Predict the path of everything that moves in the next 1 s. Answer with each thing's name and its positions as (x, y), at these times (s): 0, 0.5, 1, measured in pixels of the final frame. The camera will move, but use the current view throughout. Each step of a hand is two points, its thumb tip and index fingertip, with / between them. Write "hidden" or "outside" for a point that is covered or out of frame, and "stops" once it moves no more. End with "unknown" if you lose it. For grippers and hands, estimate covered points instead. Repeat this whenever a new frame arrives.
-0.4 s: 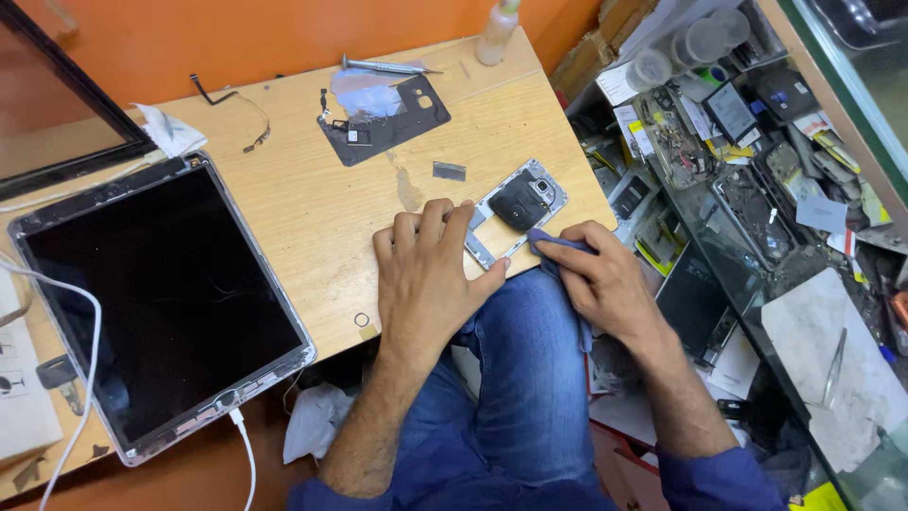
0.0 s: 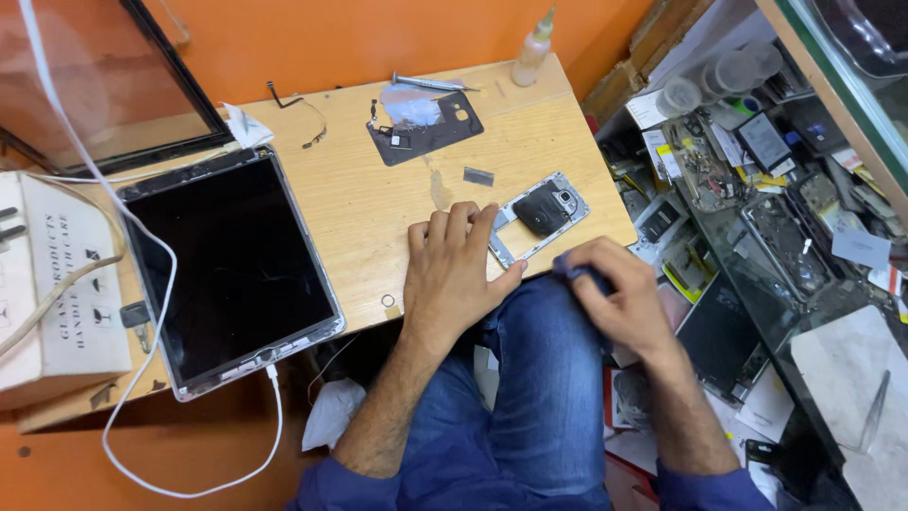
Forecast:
blue cloth: (575, 270) (527, 140) (543, 147)
right hand: (577, 275)/(569, 262) (584, 157)/(588, 125) (581, 405)/(610, 365)

